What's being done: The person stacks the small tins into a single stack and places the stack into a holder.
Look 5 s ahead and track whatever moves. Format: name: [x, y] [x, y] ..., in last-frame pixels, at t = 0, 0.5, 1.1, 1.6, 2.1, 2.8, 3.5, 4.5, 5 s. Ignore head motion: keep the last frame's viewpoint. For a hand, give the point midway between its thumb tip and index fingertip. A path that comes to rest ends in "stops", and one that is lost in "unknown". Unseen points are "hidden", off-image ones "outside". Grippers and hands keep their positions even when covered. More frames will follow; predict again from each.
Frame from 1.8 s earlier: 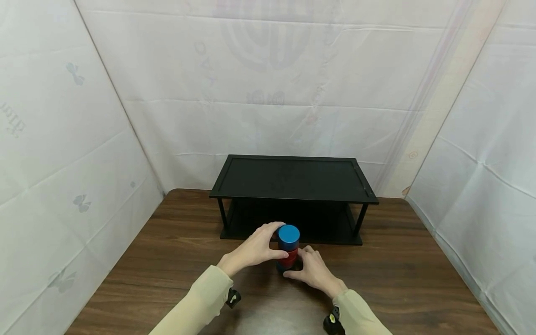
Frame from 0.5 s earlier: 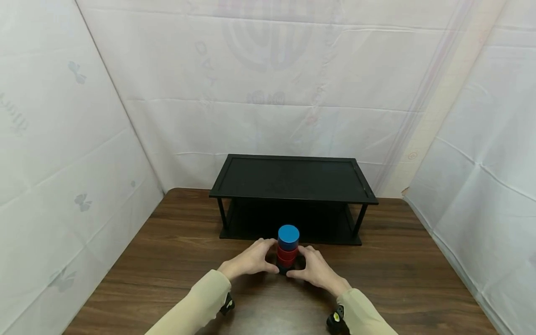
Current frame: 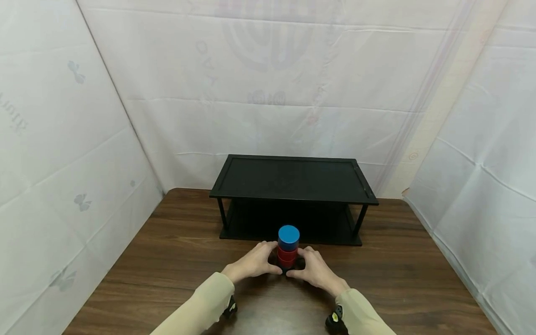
stack of blue and red round tins: [287, 249] [287, 250] [287, 249] [287, 249] [287, 249] [287, 247] [287, 243] [287, 231] [289, 224]
left hand: [277, 260] [278, 260] [278, 261] [278, 261] [278, 261] [277, 260] [277, 256] [277, 247] [279, 239]
right hand: [280, 263] [280, 263] [280, 264] [280, 264] [279, 262] [279, 261] [279, 258] [278, 249] [280, 241]

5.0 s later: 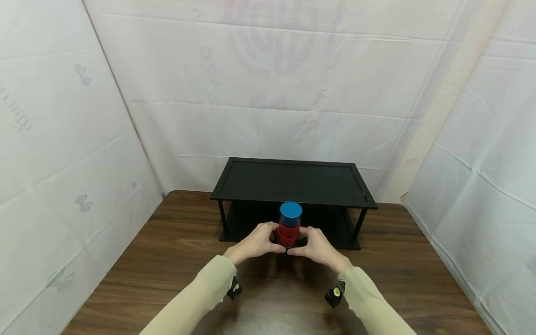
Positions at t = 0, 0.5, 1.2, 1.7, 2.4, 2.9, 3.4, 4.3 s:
stack of blue and red round tins: [289, 226] [289, 221] [290, 211] [290, 206] [289, 203] [289, 201] [290, 199] [292, 191]
left hand: [279, 242] [279, 236] [278, 228] [279, 223] [279, 223] [280, 222] [279, 219] [281, 211]
right hand: [281, 244] [281, 239] [281, 230] [281, 226] [282, 223] [282, 222] [283, 220] [284, 212]

